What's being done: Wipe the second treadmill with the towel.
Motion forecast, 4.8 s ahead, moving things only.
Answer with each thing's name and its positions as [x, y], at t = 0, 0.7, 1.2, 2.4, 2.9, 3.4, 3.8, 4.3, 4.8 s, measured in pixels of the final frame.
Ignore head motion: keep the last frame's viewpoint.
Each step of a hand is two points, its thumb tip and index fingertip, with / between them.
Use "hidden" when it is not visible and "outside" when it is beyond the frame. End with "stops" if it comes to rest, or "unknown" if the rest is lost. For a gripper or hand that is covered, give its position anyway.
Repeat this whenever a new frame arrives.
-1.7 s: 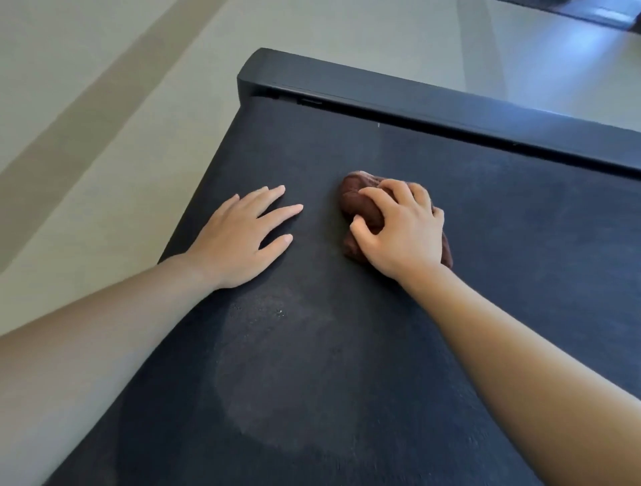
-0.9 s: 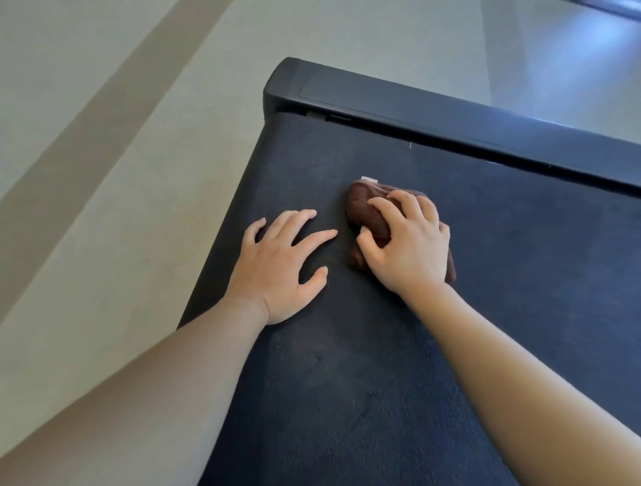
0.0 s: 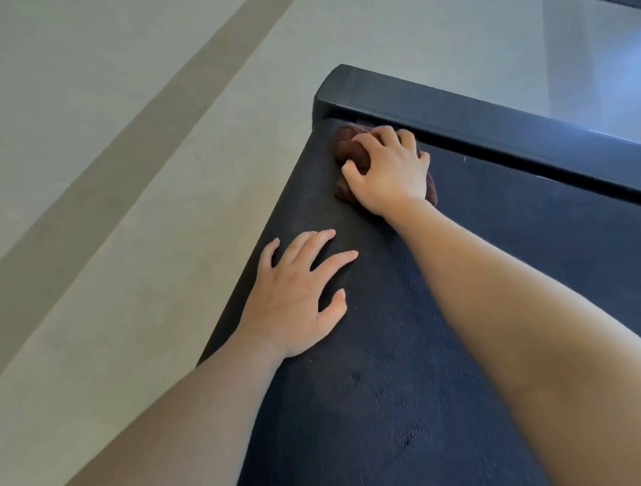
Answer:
brown towel: [379, 167] [401, 182] [421, 273] [331, 380] [319, 392] [322, 204] [319, 198] [293, 366] outside
left hand: [341, 288]/[351, 251] [339, 286]/[351, 251] [334, 284]/[344, 253] [230, 429]/[252, 377] [233, 382]/[235, 322] [234, 391]/[239, 327] [234, 388]/[240, 325] [204, 436]/[202, 368] outside
right hand: [348, 159]/[355, 141] [379, 173]/[385, 158] [391, 269]/[401, 242] [286, 369]/[306, 331] [272, 378]/[296, 336] [289, 191]/[310, 171] [286, 188]/[308, 167] [239, 372]/[256, 330] outside/[217, 472]

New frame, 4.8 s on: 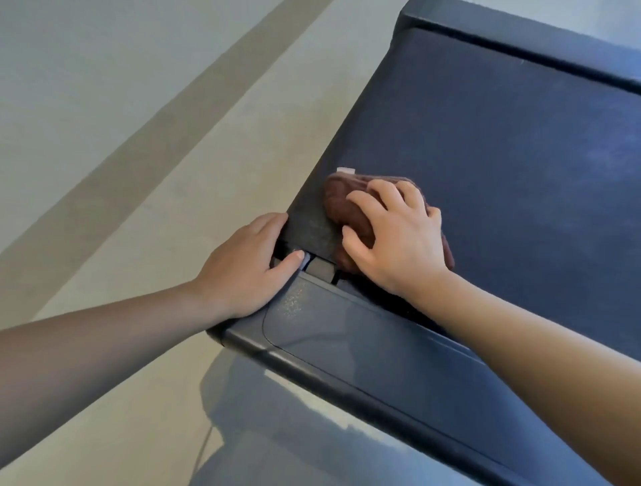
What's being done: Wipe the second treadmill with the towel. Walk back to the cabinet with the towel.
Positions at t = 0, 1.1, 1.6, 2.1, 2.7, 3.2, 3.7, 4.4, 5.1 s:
brown towel: [381, 222] [387, 199] [390, 229] [379, 234] hidden hidden hidden hidden hidden
left hand: [306, 245]/[295, 210] [310, 216]/[305, 186] [330, 244]/[329, 204] [317, 217]/[316, 177] unknown
right hand: [346, 224]/[348, 198] [364, 197]/[378, 175] [349, 226]/[373, 184] [363, 215]/[368, 196] unknown

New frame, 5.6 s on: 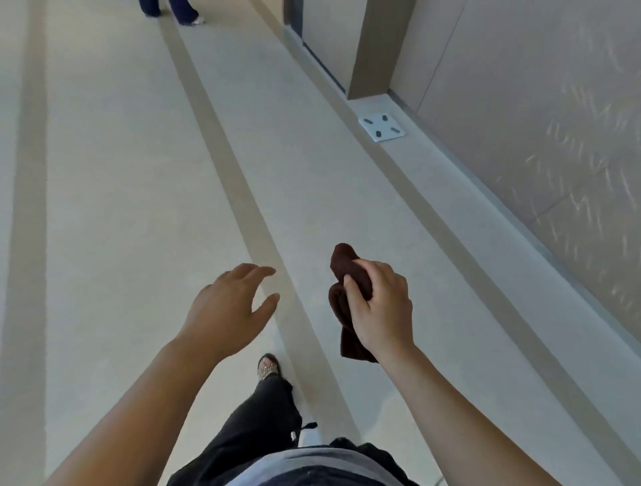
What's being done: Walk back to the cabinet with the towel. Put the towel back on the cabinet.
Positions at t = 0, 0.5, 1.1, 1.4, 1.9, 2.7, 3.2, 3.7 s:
brown towel: [352, 301] [342, 121] [346, 25] [337, 3] outside outside outside outside
left hand: [278, 292]/[277, 266] [322, 94]/[325, 86] [325, 10]/[326, 8] outside outside outside outside outside
right hand: [348, 277]/[352, 263] [341, 106]/[345, 103] [345, 14]/[347, 15] outside outside outside outside outside

